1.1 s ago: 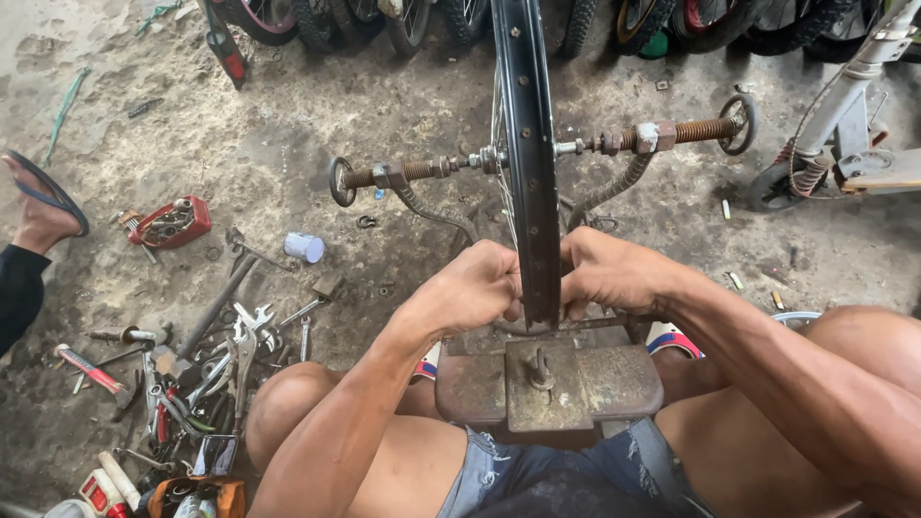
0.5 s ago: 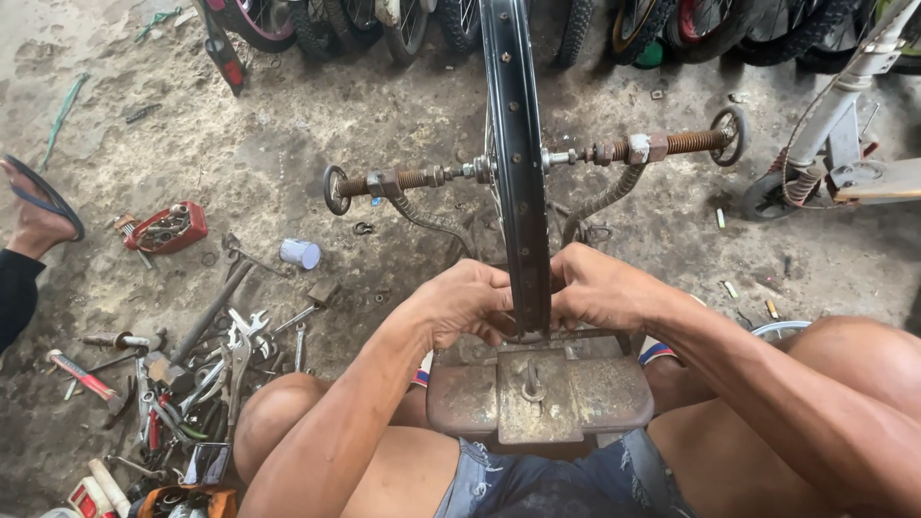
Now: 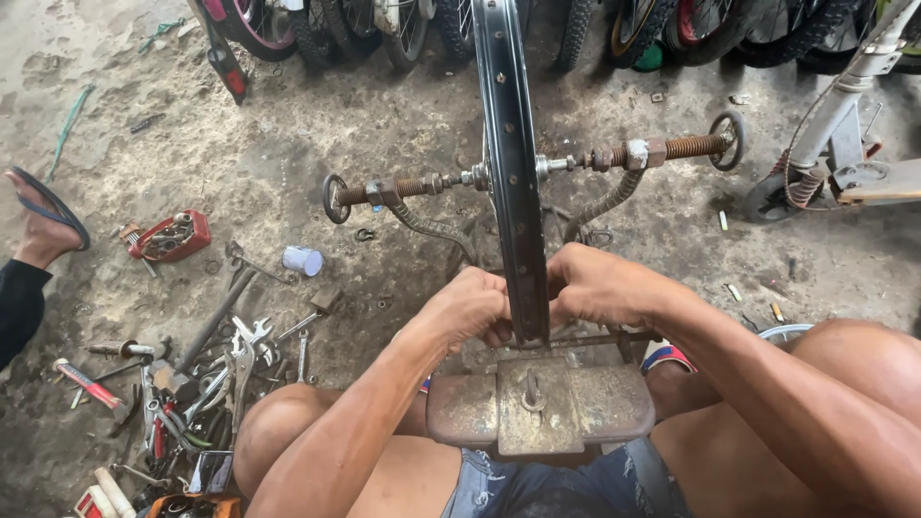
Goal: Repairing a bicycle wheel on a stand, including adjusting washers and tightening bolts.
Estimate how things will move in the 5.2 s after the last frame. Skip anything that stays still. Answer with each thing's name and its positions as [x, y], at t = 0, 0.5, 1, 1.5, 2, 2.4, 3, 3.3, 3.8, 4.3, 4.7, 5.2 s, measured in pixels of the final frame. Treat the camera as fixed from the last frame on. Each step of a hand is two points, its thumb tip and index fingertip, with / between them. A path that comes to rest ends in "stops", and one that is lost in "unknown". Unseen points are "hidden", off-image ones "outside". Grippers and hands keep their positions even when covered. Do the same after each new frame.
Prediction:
left hand: [525, 314]/[520, 321] [534, 305]/[514, 325] [528, 320]/[521, 314] [530, 307]/[521, 311] [523, 321]/[515, 337] [524, 326]/[520, 332] [520, 322]/[517, 306] [517, 321]/[518, 290] [524, 326]/[535, 310] [514, 321]/[526, 318] [530, 308]/[525, 323] [522, 317]/[533, 309]
right hand: [551, 325]/[540, 316] [557, 326]/[555, 309] [554, 328]/[556, 315] [554, 330]/[547, 310] [558, 331]/[553, 310] [551, 322]/[560, 304] [539, 343]/[567, 319] [534, 342]/[571, 314] [537, 222]/[530, 223] [529, 252]/[513, 238] stops

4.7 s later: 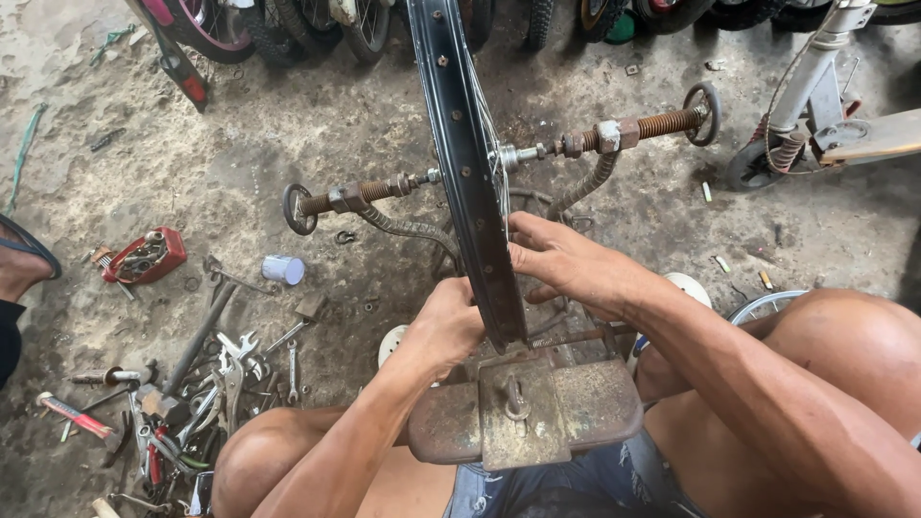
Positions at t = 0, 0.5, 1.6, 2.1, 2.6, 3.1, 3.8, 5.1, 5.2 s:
black-rimmed spoked bicycle wheel: [466, 165] [478, 166] [496, 168] [491, 168] [492, 167] [491, 168] [505, 162] [495, 165] [496, 167]
round metal spoke wrench: hidden hidden [459, 272] [468, 284] [494, 306] [491, 306] [497, 303] stops
left hand: [509, 303]/[506, 319] [501, 313]/[513, 304] [451, 273]/[452, 266] [460, 284]/[463, 276] [498, 311]/[497, 305] [493, 310]/[489, 304] [492, 307]/[490, 301] [506, 305]/[510, 307] [503, 305]/[507, 307]
right hand: [499, 246]/[483, 238] [503, 246]/[484, 232] [511, 273]/[491, 240] [506, 259]/[488, 236] [510, 254]/[491, 227] [514, 252]/[493, 222] [518, 248]/[501, 227] [518, 253]/[499, 223] [518, 251]/[496, 220]

